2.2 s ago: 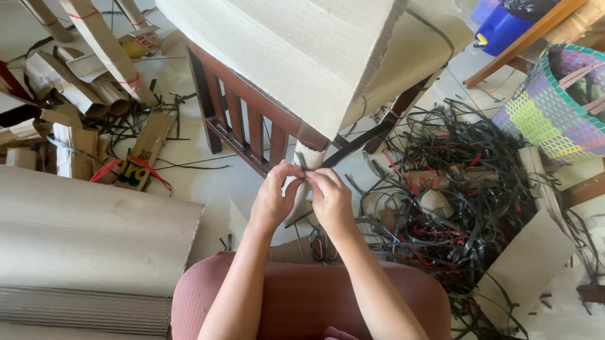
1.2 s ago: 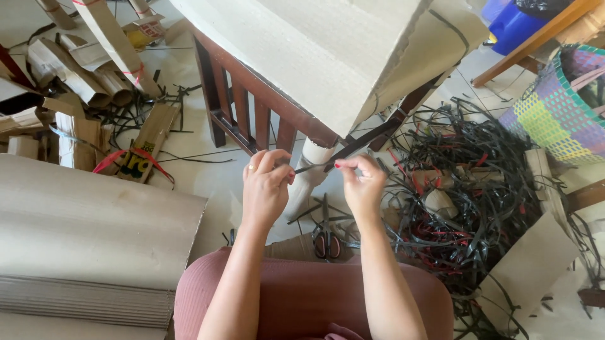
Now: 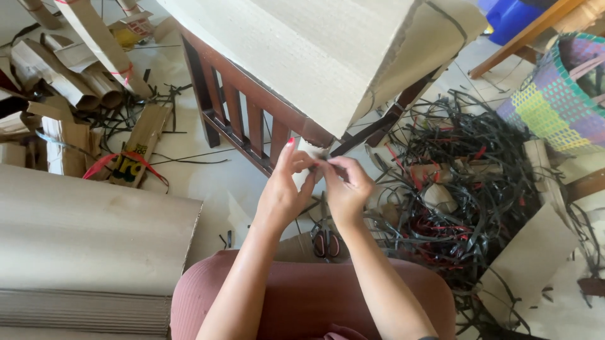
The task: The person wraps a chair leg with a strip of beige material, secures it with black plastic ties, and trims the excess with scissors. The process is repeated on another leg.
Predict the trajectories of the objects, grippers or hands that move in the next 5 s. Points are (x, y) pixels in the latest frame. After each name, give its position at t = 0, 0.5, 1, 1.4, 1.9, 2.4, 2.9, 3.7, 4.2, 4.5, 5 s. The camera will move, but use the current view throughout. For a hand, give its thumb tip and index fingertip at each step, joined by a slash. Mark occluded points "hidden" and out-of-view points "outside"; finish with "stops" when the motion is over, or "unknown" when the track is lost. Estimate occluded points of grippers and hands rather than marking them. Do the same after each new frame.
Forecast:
short black plastic tie: (318, 162) (315, 168) (316, 172) (314, 170) (315, 165) (313, 169) (314, 164) (307, 164) (314, 167) (312, 168) (307, 171)
left hand: (314, 172)/(293, 138) (308, 175)/(297, 149) (323, 187)/(315, 164) (302, 175)/(306, 176) (290, 174)/(292, 169) (314, 182)/(312, 170) (301, 169)/(302, 174) (306, 170)/(305, 173) (305, 170)/(304, 176) (301, 175)/(303, 177) (311, 179)/(317, 183)
right hand: (321, 160)/(328, 162) (319, 168)/(316, 169) (319, 174)/(315, 175) (326, 171)/(324, 173) (336, 163)/(339, 159) (318, 168)/(319, 166) (330, 159)/(332, 153) (313, 162)/(321, 164) (333, 161)/(331, 163) (331, 167)/(329, 170) (326, 243)/(337, 246)

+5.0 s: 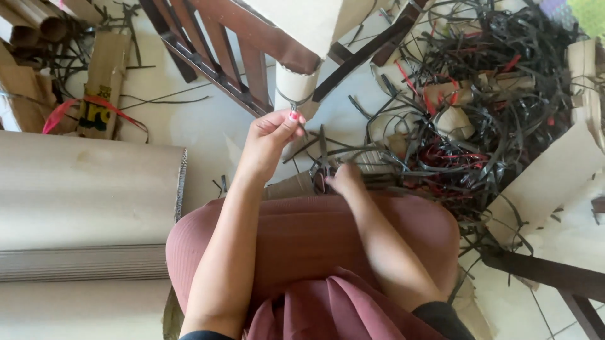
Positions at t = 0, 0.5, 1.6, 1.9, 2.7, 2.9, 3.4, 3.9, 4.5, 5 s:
black and red handled scissors: (324, 168) (343, 152) (319, 160) (361, 173) (355, 164) (356, 169) stops
beige corrugated cardboard strip: (543, 181) (543, 181) (543, 181) (543, 181) (543, 181) (543, 181) (558, 178) (539, 186) (557, 43) (407, 135)
left hand: (298, 113)/(307, 119) (284, 112)/(294, 126) (273, 126)/(281, 143) (295, 151)/(300, 156) (303, 174)/(304, 178) (306, 174)/(305, 176) (290, 172)/(289, 178) (296, 170)/(295, 173) (309, 176)/(308, 182) (308, 182)/(290, 128)
right hand: (326, 180)/(338, 182) (334, 164)/(341, 173) (339, 187)/(328, 196) (360, 195)/(368, 201) (357, 170)/(364, 178) (369, 163)/(370, 170) (515, 179)/(524, 180) (497, 190)/(498, 191) (482, 138)/(494, 129) (371, 151)/(374, 145)

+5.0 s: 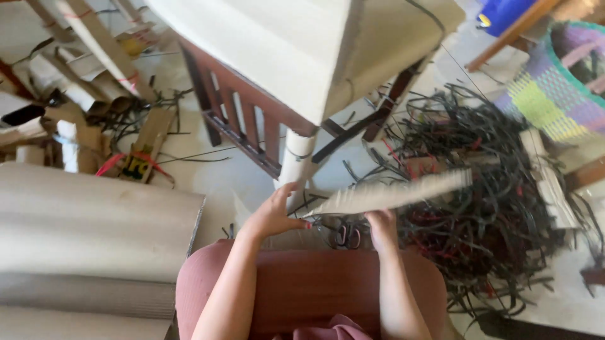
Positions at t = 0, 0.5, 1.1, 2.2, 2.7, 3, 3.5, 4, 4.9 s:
beige corrugated cardboard strip: (389, 195) (329, 191) (355, 191) (354, 180) (337, 192) (336, 177) (322, 168) (324, 166) (296, 182)
cardboard-wrapped wooden chair: (307, 71) (307, 71) (307, 71) (305, 68) (293, 78) (294, 77) (290, 87) stops
left hand: (306, 229)/(295, 185) (281, 227)/(295, 189) (319, 221)/(314, 193) (322, 163)/(318, 156) (312, 182)/(308, 175) (312, 180)/(309, 168) (290, 181)/(296, 172) (295, 192)/(301, 158) (266, 188)/(282, 174)
right hand: (361, 208)/(364, 203) (276, 229)/(274, 215) (362, 200)/(370, 198) (352, 173)/(360, 181) (341, 179)/(344, 192) (325, 167)/(339, 179) (337, 144)/(349, 157) (338, 170)/(352, 171) (315, 180)/(315, 179)

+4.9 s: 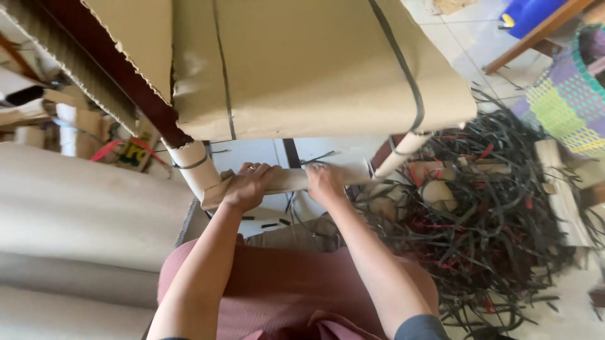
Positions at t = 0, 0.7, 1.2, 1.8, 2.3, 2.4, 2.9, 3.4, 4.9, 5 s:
beige corrugated cardboard strip: (288, 180) (281, 184) (277, 207) (335, 235) (331, 239) (330, 245) (331, 243) (338, 248) (352, 235) (349, 231)
left hand: (258, 185)/(276, 172) (250, 183)/(264, 165) (273, 222)/(266, 202) (355, 225)/(334, 214) (319, 202)/(303, 194) (317, 212)/(295, 159) (311, 262)/(312, 209) (319, 266)/(325, 228) (340, 258)/(335, 190) (344, 259)/(332, 182)
right hand: (311, 179)/(310, 178) (321, 185)/(312, 166) (316, 205)/(353, 181) (357, 211)/(361, 216) (360, 211)/(388, 179) (361, 218)/(370, 191) (348, 269)/(350, 221) (343, 285)/(351, 224) (380, 224)/(392, 232) (383, 219)/(391, 231)

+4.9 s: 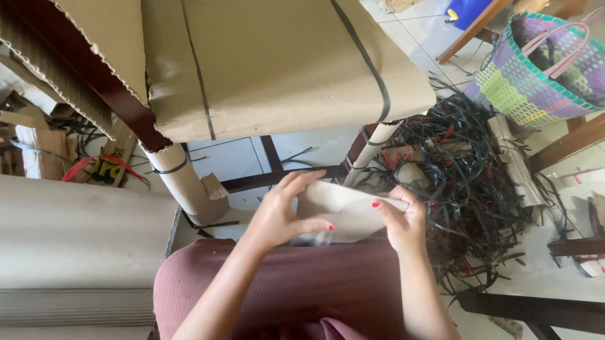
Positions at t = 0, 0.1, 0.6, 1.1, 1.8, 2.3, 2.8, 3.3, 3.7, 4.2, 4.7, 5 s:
beige corrugated cardboard strip: (344, 212) (341, 209) (328, 224) (313, 195) (281, 182) (283, 177) (282, 174) (282, 173) (281, 177) stops
long black plastic strap: hidden hidden hidden hidden hidden hidden hidden hidden hidden hidden (282, 227) (307, 206)
left hand: (337, 231)/(325, 171) (341, 233)/(320, 165) (317, 200)/(307, 200) (262, 216)/(256, 195) (263, 227)/(263, 165) (254, 210)/(251, 166) (245, 192)/(243, 183) (264, 177)/(263, 168) (265, 181)/(265, 181) (262, 198)/(256, 161) (275, 225)/(280, 214) (289, 221)/(293, 217)
right hand: (368, 199)/(380, 206) (370, 196)/(378, 206) (366, 198)/(375, 211) (378, 172)/(372, 181) (341, 175)/(342, 185) (337, 185)/(361, 176) (319, 167)/(318, 167) (315, 183)/(311, 172) (298, 177)/(298, 172) (300, 210)/(304, 212) (296, 240)/(289, 240) (321, 212)/(322, 204)

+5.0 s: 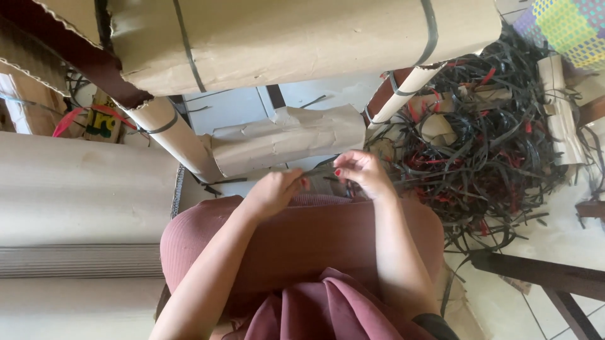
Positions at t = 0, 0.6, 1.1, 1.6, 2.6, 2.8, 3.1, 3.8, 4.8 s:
black and red handled scissors: hidden hidden (349, 183) (348, 185) (373, 179) (373, 205) (343, 224) (355, 191) (335, 201)
long black plastic strap: (320, 166) (316, 174) (295, 189) (319, 160) (308, 152) (296, 143) (286, 144) (276, 161) (279, 207)
left hand: (300, 184)/(304, 179) (297, 213)/(294, 227) (287, 190)/(286, 191) (284, 170)/(292, 181) (270, 157)/(284, 161) (242, 149)/(257, 149) (221, 145)/(229, 148) (161, 153)/(196, 195) (305, 162)/(313, 165)
right hand: (335, 173)/(336, 165) (318, 189)/(327, 180) (299, 181)/(301, 187) (352, 192)/(356, 197) (378, 189)/(375, 177) (389, 214)/(377, 211) (374, 243)/(351, 248) (364, 209)/(354, 211) (353, 229)/(333, 214)

